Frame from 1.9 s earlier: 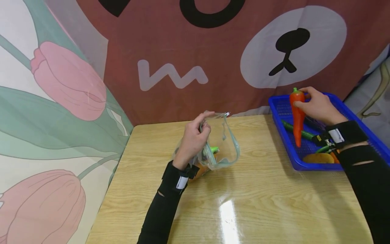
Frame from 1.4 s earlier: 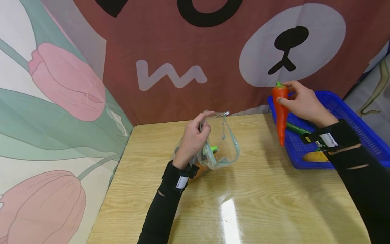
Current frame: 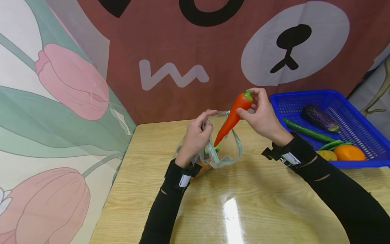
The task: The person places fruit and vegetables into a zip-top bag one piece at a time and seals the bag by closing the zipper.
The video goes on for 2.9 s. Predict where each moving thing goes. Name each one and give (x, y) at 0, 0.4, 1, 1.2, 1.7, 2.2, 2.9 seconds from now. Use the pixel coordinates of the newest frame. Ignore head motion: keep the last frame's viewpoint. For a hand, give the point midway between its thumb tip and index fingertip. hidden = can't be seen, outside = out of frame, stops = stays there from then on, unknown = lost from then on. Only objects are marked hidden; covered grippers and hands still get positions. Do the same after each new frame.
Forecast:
red chili pepper: (234, 117) (226, 120) (211, 141) (209, 149) (213, 149) (222, 151) (224, 151)
right hand: (244, 101) (231, 111) (214, 136) (211, 144) (217, 147) (217, 139) (276, 106)

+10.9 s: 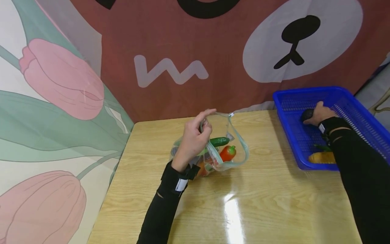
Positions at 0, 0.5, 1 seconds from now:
purple eggplant: (313, 117) (312, 116) (307, 110)
right hand: (315, 115) (308, 114) (304, 100)

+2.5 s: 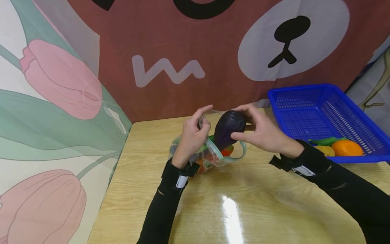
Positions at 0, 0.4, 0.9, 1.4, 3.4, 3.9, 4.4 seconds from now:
purple eggplant: (228, 129) (218, 146) (207, 153) (205, 154) stops
orange: (347, 149) (347, 149) (347, 149) (347, 149) hidden hidden (335, 124)
right hand: (234, 123) (220, 148) (220, 150) (222, 145) unknown

